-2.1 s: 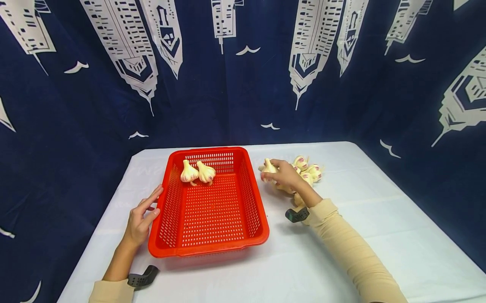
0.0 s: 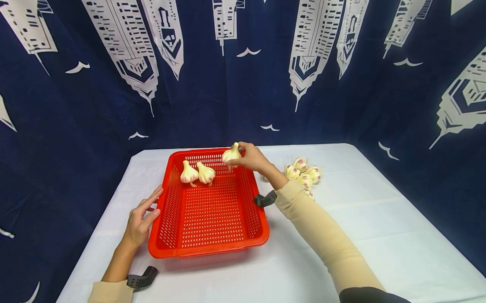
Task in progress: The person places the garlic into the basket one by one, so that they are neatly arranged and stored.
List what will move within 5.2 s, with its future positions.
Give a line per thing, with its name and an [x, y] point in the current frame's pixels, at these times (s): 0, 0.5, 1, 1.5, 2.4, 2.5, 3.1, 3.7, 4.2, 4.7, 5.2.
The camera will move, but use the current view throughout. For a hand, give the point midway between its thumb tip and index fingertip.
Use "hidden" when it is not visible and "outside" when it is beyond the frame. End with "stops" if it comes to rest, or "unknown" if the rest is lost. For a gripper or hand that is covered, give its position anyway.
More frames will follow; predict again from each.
white garlic bulb: [232, 155] [223, 162] [221, 169] [223, 173] stops
right hand: [234, 157] [226, 162] [226, 170] [229, 173] [229, 176] [229, 175] [227, 168] [230, 159] [236, 156] [249, 152] [264, 158]

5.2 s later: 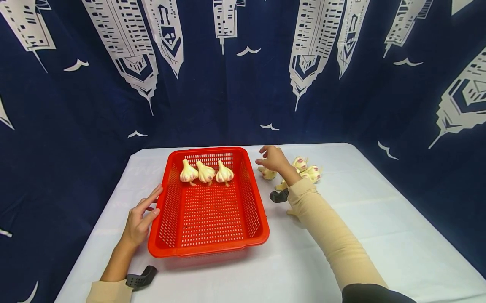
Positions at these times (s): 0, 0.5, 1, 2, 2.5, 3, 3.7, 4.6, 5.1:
white garlic bulb: [268, 173] [268, 172] [267, 171] [261, 148] [250, 146] [239, 146] [224, 151] [208, 159] [201, 165]
right hand: [263, 157] [269, 166] [269, 169] [264, 146] [253, 142] [246, 141] [226, 150] [209, 161] [202, 167]

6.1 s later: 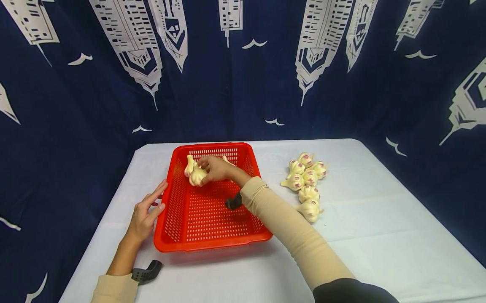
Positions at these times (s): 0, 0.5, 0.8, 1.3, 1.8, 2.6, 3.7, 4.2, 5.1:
white garlic bulb: [198, 175] [196, 184] [196, 185] [196, 185] [196, 183] [201, 182] stops
right hand: [203, 175] [203, 183] [201, 184] [204, 184] [202, 178] [209, 160] [249, 167] [278, 171] [307, 192]

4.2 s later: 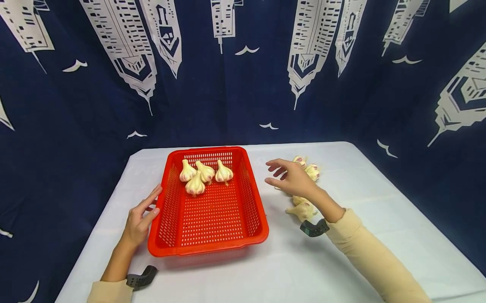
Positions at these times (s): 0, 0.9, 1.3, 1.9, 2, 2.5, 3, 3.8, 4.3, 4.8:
white garlic bulb: [303, 212] [303, 212] [303, 212] [304, 214] [304, 214] [304, 206] [301, 196] [286, 177] [274, 170] [256, 163]
right hand: [271, 174] [300, 194] [308, 202] [305, 211] [305, 211] [307, 205] [304, 194] [292, 177] [278, 170] [259, 164]

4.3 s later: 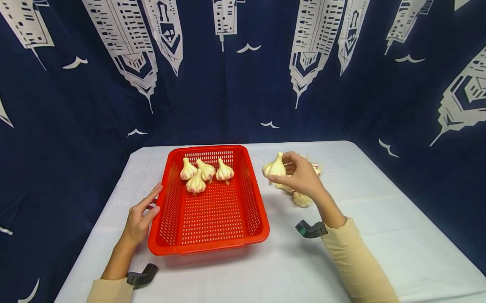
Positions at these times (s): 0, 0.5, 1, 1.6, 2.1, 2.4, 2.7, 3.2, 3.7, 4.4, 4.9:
white garlic bulb: [275, 169] [257, 162] [237, 163] [222, 158] [212, 159] [207, 160] [209, 166] [211, 180] [213, 185] stops
right hand: [280, 169] [261, 163] [240, 163] [225, 159] [214, 158] [209, 161] [212, 168] [216, 180] [217, 184] [217, 187] [216, 182]

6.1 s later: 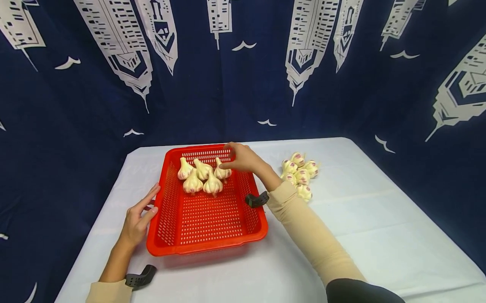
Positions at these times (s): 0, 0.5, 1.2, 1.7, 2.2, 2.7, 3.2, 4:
white garlic bulb: [289, 180] [289, 180] [289, 180] [289, 180] [286, 181] [282, 178] [279, 168] [274, 162]
right hand: [227, 158] [263, 158] [283, 174] [288, 179] [290, 181] [286, 177] [283, 169] [277, 162]

